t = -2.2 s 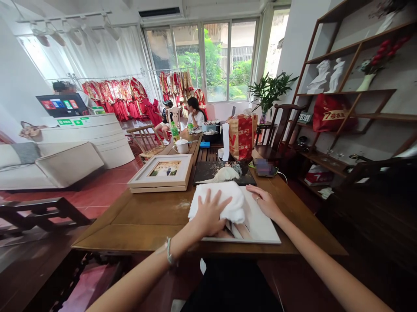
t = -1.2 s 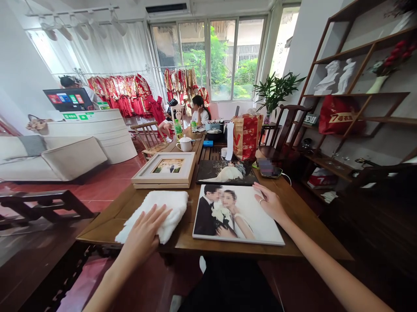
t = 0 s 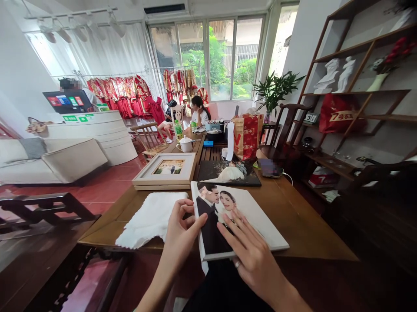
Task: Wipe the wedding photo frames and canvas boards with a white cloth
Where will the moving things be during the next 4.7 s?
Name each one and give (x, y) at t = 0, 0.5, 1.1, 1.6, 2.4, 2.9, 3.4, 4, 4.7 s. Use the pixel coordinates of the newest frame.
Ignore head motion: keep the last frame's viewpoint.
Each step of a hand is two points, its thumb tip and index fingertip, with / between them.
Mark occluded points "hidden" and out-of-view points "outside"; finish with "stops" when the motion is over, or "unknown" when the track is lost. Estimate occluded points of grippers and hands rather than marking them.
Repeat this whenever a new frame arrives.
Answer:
white cloth: (152, 218) (152, 218) (152, 218) (152, 218) (152, 218) (152, 218) (164, 219) (215, 195) (213, 197)
wedding photo board with white back and yellow stand: (236, 218) (255, 192) (243, 217) (243, 224) (242, 217) stops
left hand: (209, 213)/(193, 206) (209, 216)/(200, 205) (209, 211)/(203, 202) (214, 220)/(209, 212) (222, 250)/(205, 202) (221, 257)/(222, 216) (162, 233)/(179, 208) (219, 208)/(229, 187) (218, 209)/(223, 188)
right hand: (238, 251)/(219, 226) (278, 204)/(282, 187) (286, 223)/(291, 208) (276, 259)/(281, 221) (271, 248)/(271, 217) (272, 218)/(270, 213) (254, 197)/(251, 191) stops

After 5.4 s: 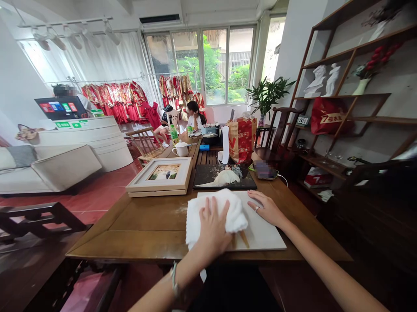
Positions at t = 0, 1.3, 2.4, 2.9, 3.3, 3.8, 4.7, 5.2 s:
white cloth: (215, 218) (250, 254) (235, 212) (246, 254) (226, 208) (228, 226) (207, 212) (215, 267)
left hand: (224, 234)/(227, 203) (272, 291)/(269, 238) (250, 224)/(247, 199) (263, 295)/(267, 242) (234, 222)/(238, 197) (237, 249)/(244, 215) (211, 230)/(221, 204) (209, 302)/(231, 248)
right hand: (249, 203)/(245, 196) (258, 197)/(249, 193) (255, 198)/(250, 190) stops

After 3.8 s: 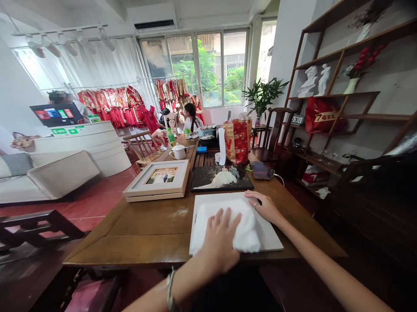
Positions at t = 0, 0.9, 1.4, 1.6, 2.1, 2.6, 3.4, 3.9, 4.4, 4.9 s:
white cloth: (225, 227) (205, 214) (213, 269) (208, 231) (207, 244) (202, 203) (204, 202) (216, 244) (217, 209) (227, 210)
left hand: (235, 250)/(241, 215) (208, 233)/(218, 206) (208, 304)/(229, 249) (213, 257)/(224, 219) (211, 274)/(223, 227) (208, 216)/(213, 195) (211, 213)/(214, 194) (217, 283)/(234, 234) (228, 226)/(229, 200) (240, 226)/(240, 201)

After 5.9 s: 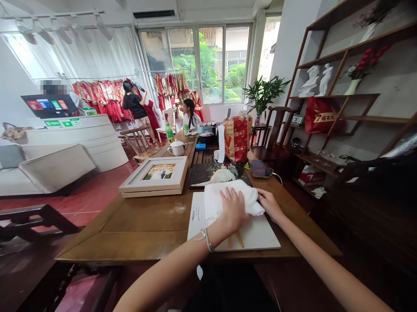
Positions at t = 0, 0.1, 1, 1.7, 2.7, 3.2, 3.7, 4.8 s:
white cloth: (232, 201) (237, 217) (248, 235) (223, 200) (220, 217) (220, 205) (224, 234) (210, 229)
left hand: (248, 214)/(241, 192) (254, 232)/(246, 204) (268, 260)/(260, 220) (237, 207)/(230, 191) (234, 236)/(234, 207) (232, 219)/(233, 193) (239, 265)/(246, 225) (219, 257)/(229, 217)
right hand: (253, 193)/(246, 188) (253, 193)/(246, 188) (253, 194)/(245, 191) (251, 200)/(241, 193) (246, 204)/(241, 193) stops

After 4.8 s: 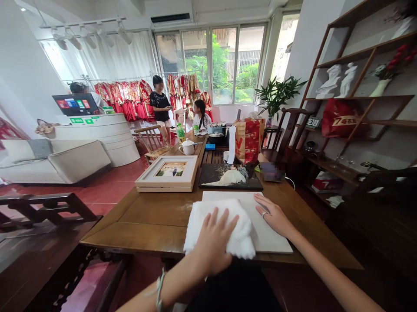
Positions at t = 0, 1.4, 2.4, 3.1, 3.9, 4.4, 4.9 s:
white cloth: (219, 228) (209, 220) (228, 237) (230, 210) (230, 201) (241, 221) (250, 241)
left hand: (228, 257)/(239, 218) (213, 242)/(224, 216) (229, 269)/(251, 226) (241, 229)/(248, 203) (242, 215)/(246, 195) (257, 246)/(257, 212) (269, 279)/(271, 231)

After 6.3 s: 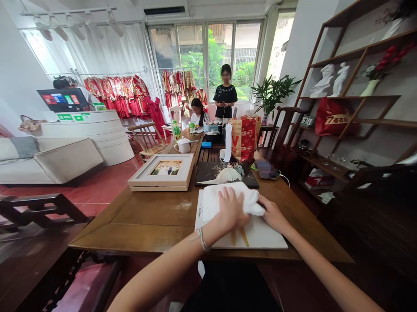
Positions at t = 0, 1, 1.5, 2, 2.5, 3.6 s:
white cloth: (231, 202) (220, 198) (221, 252) (208, 201) (209, 223) (204, 200)
left hand: (247, 215)/(241, 194) (233, 205)/(235, 190) (233, 290)/(245, 237) (216, 212)/(224, 195) (213, 244)/(229, 213) (214, 206)/(217, 188)

